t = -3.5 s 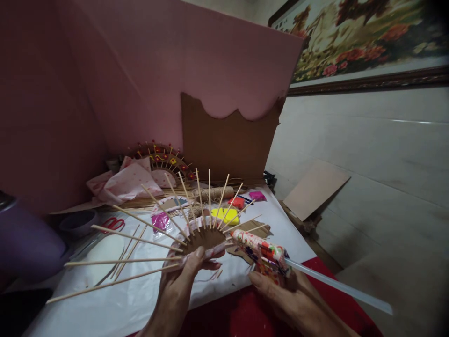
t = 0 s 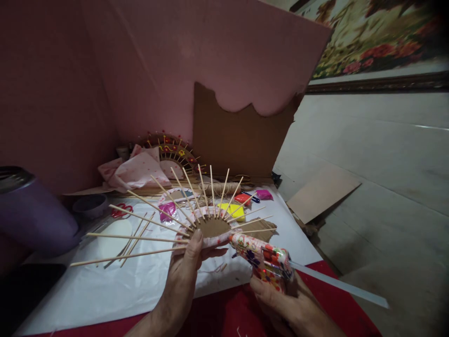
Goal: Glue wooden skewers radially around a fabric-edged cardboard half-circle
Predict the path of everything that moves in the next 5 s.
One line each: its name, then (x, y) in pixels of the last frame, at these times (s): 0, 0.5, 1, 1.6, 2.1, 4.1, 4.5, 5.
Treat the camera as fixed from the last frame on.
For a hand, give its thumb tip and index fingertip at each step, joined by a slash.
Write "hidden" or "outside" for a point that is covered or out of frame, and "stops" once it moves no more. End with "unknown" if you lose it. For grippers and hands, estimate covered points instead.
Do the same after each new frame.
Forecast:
cardboard half-circle with radial skewers: (213, 227) (211, 227) (213, 227) (213, 227) (213, 226) hidden (221, 224) (220, 225)
floral hot glue gun: (267, 256) (268, 255) (256, 257) (261, 256) (256, 257) (255, 240) (264, 239) (263, 238)
right hand: (253, 276)/(242, 267) (256, 271)/(247, 264) (248, 278)/(236, 273) (250, 277)/(239, 270) (247, 284)/(237, 277) (239, 260)/(226, 246) (247, 258)/(234, 244) (245, 257)/(234, 244)

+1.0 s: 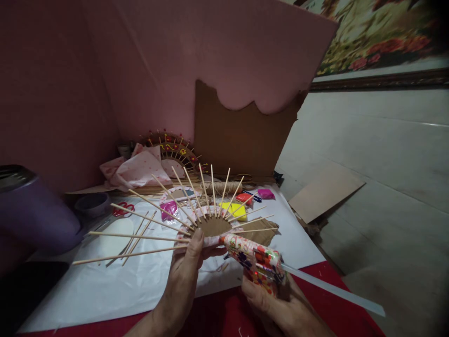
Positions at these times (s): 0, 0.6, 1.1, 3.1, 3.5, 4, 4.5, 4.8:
cardboard half-circle with radial skewers: (213, 227) (213, 227) (213, 226) hidden (222, 224) (220, 225) (216, 217) (216, 218)
floral hot glue gun: (257, 258) (262, 256) (257, 258) (256, 241) (264, 240) (264, 239) (271, 253) (265, 253)
right hand: (248, 279)/(236, 273) (251, 278)/(239, 270) (247, 285)/(237, 278) (239, 261)/(227, 247) (248, 259)/(234, 245) (246, 258)/(234, 245) (255, 271)/(248, 265) (252, 270)/(248, 262)

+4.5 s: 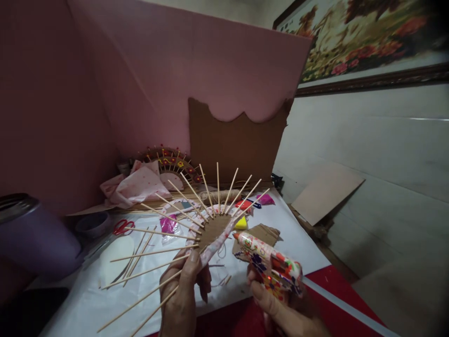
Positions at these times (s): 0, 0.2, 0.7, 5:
left hand: (201, 251)/(206, 285) (199, 251)/(207, 284) (198, 253)/(206, 282) (194, 250)/(211, 268)
right hand: (255, 282)/(249, 277) (252, 281)/(250, 273) (248, 285)/(244, 266) unknown

